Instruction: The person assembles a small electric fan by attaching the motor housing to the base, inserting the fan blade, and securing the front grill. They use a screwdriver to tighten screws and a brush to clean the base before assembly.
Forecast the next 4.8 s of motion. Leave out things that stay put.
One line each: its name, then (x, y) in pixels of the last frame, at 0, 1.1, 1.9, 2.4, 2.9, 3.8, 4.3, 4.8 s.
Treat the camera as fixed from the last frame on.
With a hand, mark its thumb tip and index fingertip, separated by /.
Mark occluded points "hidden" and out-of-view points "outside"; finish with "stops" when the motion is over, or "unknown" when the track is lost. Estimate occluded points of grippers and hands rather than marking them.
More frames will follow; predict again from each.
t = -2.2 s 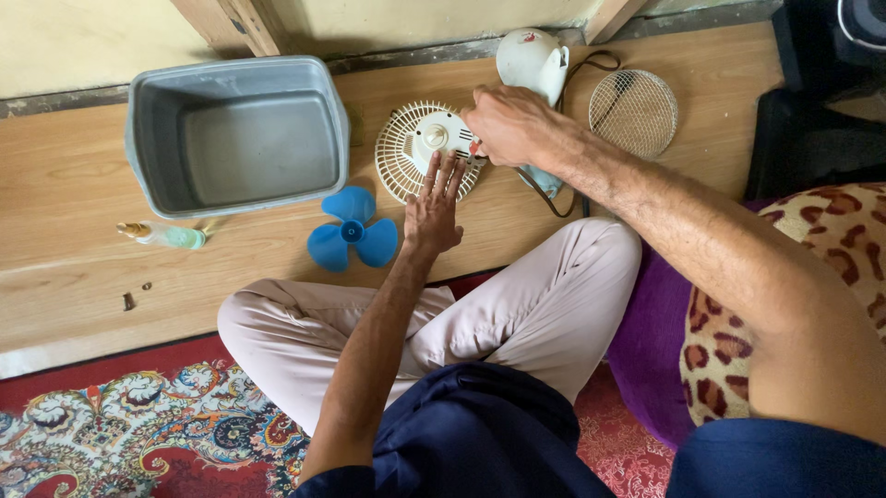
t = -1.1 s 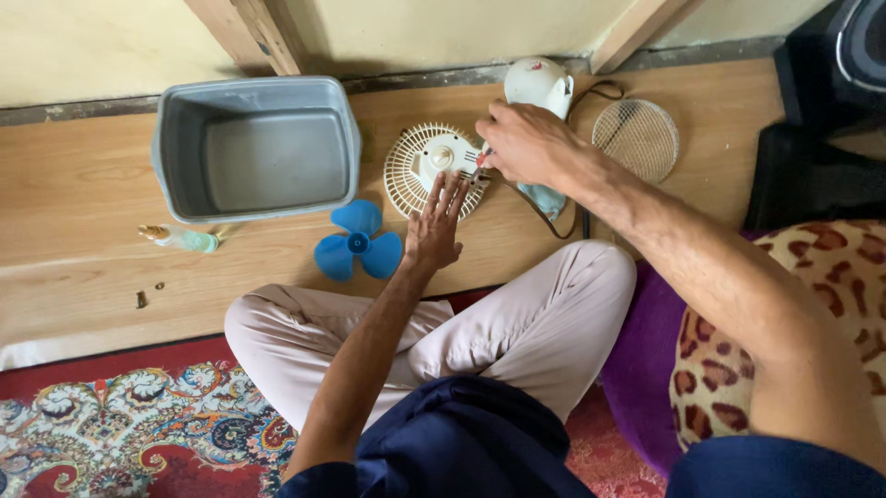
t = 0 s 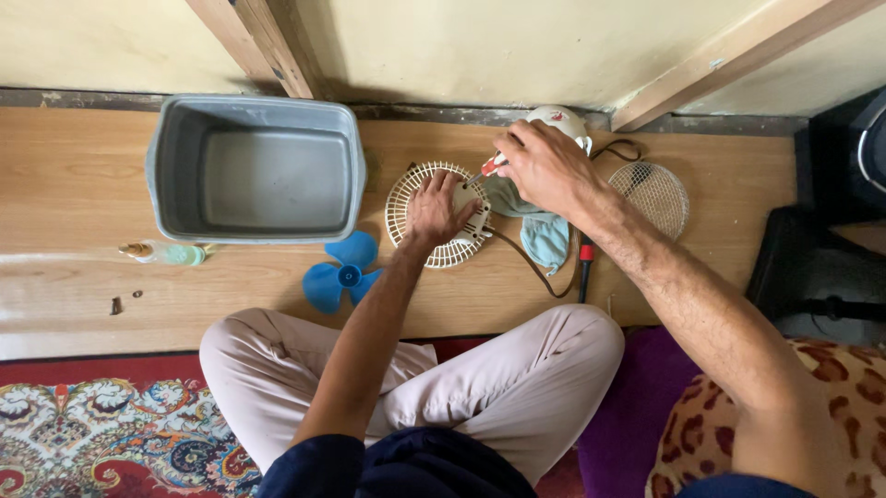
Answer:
screwdriver with red and white handle: (494, 163) (479, 173) (475, 177) hidden hidden hidden hidden (475, 183)
right hand: (500, 176)/(501, 146) (492, 180)/(484, 142) (479, 180)/(465, 148) (462, 172)/(480, 154) (480, 173)/(471, 163) (477, 183)/(473, 179) (456, 170)/(468, 145) (494, 181)/(465, 141)

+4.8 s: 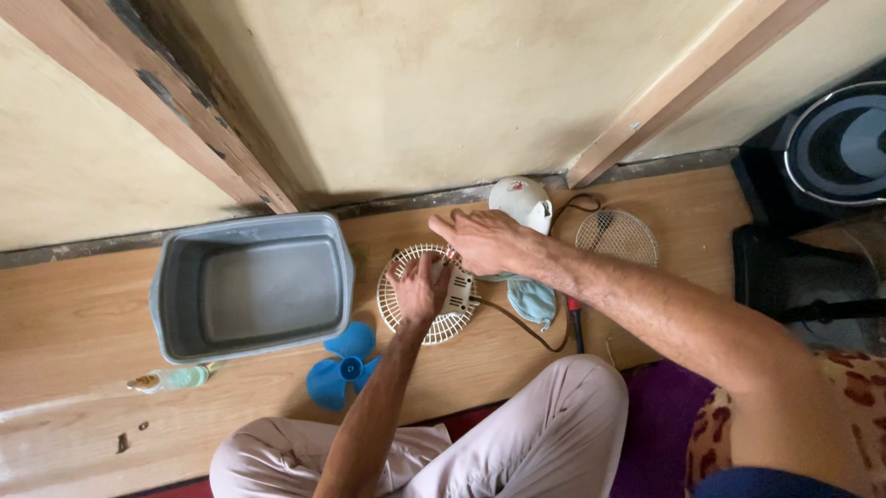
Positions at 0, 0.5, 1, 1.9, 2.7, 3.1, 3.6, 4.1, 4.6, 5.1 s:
left hand: (452, 265)/(438, 258) (445, 264)/(443, 262) (445, 262)/(442, 262) (445, 260)/(442, 257) (452, 264)/(446, 260) (468, 279)/(438, 254) (456, 272)/(445, 257) (454, 269)/(443, 258) (470, 283)/(443, 256) (468, 283)/(445, 254)
right hand: (470, 250)/(437, 219) (437, 263)/(451, 229) (464, 256)/(449, 246) (456, 252)/(451, 234) (461, 249)/(456, 235) (435, 254)/(457, 220) (457, 249)/(452, 227) (458, 253)/(438, 241) (433, 257)/(449, 222) (467, 246)/(453, 232)

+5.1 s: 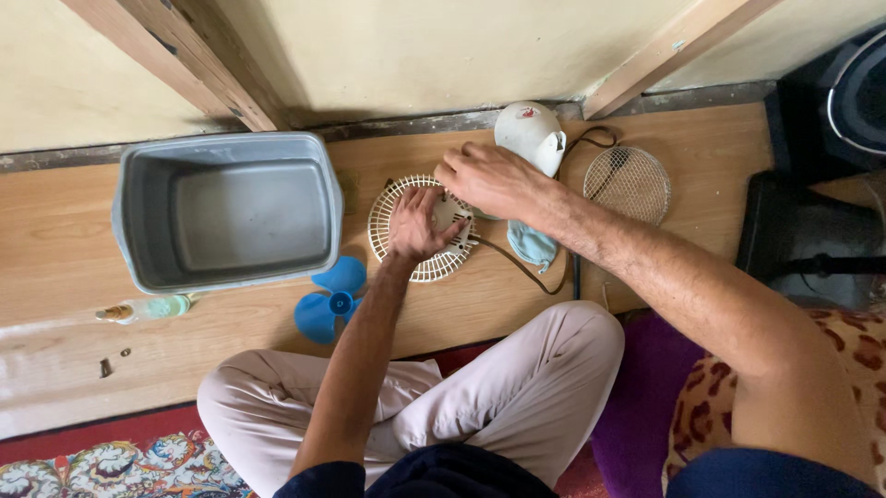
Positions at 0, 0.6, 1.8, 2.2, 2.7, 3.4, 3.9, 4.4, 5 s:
left hand: (465, 223)/(441, 192) (463, 222)/(440, 190) (464, 221)/(445, 192) (467, 220)/(446, 192) (471, 223)/(443, 189) (471, 224)/(449, 196) (464, 219)/(445, 194) (463, 220)/(445, 194) (441, 211)/(441, 196)
right hand: (466, 182)/(452, 166) (463, 179)/(438, 162) (483, 186)/(488, 191) (466, 184)/(470, 187) (473, 200)/(472, 189) (470, 187)/(467, 162) (469, 196)/(469, 181) (467, 188)/(465, 185) (461, 197)/(461, 184)

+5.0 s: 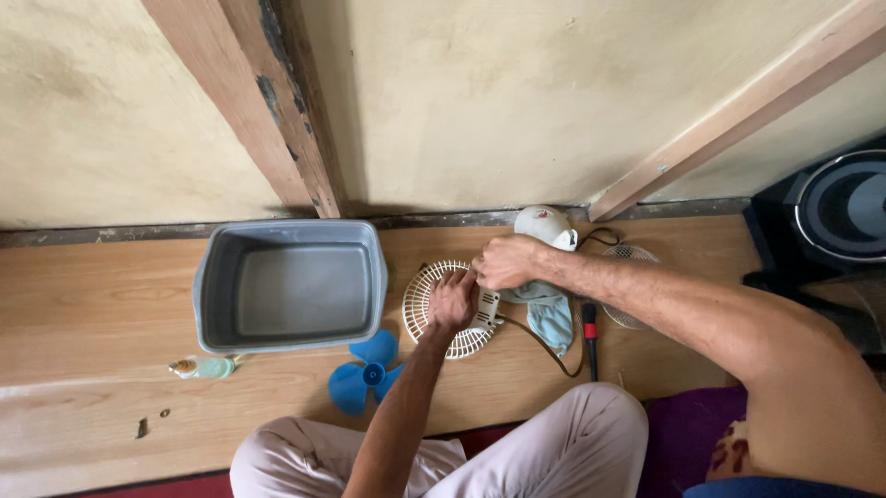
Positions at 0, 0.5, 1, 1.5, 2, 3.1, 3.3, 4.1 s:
left hand: (475, 285)/(475, 272) (476, 282)/(474, 277) (485, 308)/(467, 277) (479, 312)/(466, 276) (479, 314)/(471, 278) (470, 335)/(468, 264) (468, 336)/(468, 263) (464, 333)/(455, 271)
right hand: (493, 273)/(493, 262) (500, 270)/(496, 273) (481, 271)/(471, 259) (486, 281)/(494, 280) (499, 272)/(491, 276) (487, 267)/(491, 263) (498, 265)/(500, 264) (539, 287)/(528, 283)

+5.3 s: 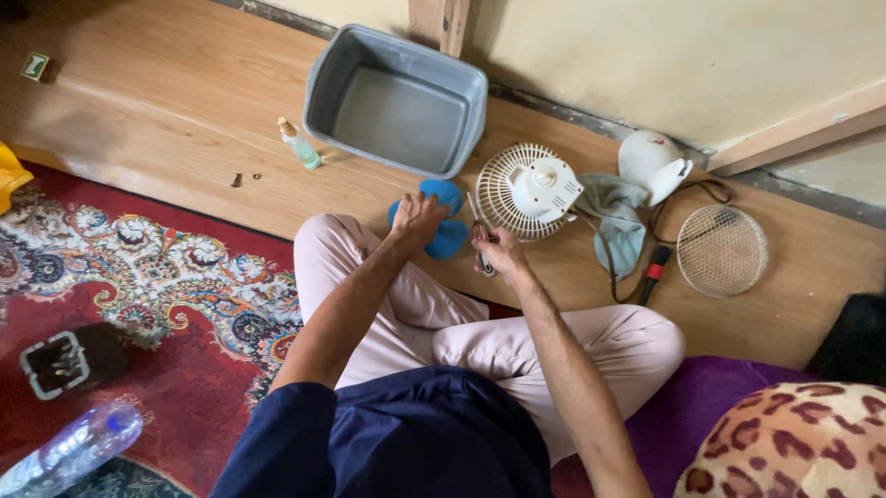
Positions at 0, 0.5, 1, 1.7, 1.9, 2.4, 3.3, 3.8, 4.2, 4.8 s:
white fan motor housing with rear grill: (527, 191) (527, 191) (527, 191) (532, 188) (531, 190) (529, 189) (530, 185) (563, 158) (552, 155) (546, 157)
screwdriver with red and white handle: (483, 235) (473, 225) (503, 242) (507, 225) stops
left hand: (432, 220)/(442, 212) (427, 217)/(433, 209) (499, 235)/(504, 216) (567, 222)/(587, 179) (570, 228)/(588, 183) (566, 224)/(585, 184) (507, 193)/(496, 152) (515, 132)/(506, 123) (573, 162)/(569, 131) (566, 156)/(554, 158)
right hand: (475, 241)/(478, 237) (464, 234)/(474, 231) (504, 240)/(507, 233) (570, 209)/(580, 212) (572, 208)/(578, 210) (572, 207)/(576, 206) (533, 205)/(567, 151) (617, 163)/(603, 152) (626, 158)/(588, 153) (611, 156)/(577, 155)

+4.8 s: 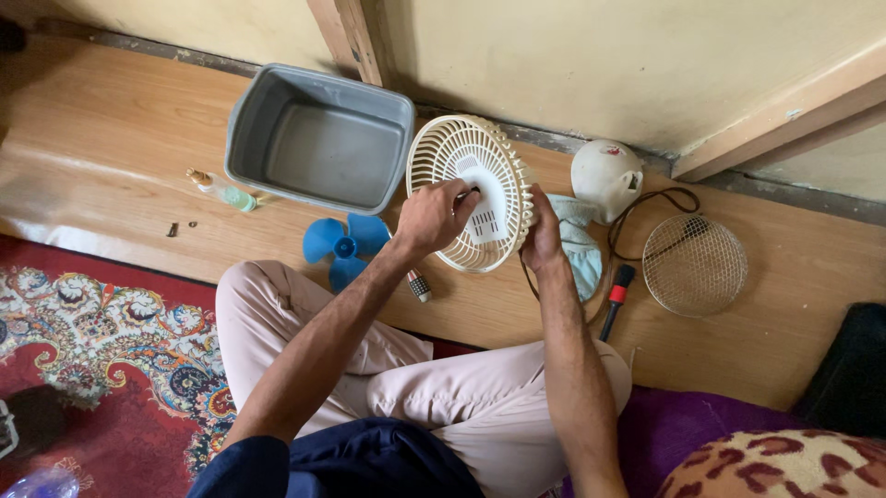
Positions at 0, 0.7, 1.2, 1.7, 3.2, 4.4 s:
white fan motor housing with rear grill: (472, 192) (474, 192) (471, 190) (475, 194) (467, 204) (660, 125)
left hand: (475, 196)/(469, 197) (470, 193)/(457, 202) (467, 192)/(459, 199) (460, 189)/(453, 204) (471, 200)/(457, 219) (593, 94)/(581, 103)
right hand: (537, 187)/(508, 187) (537, 188)/(510, 187) (536, 188)/(511, 185) (539, 190)/(514, 187) (508, 212)/(497, 221) (680, 177)/(634, 158)

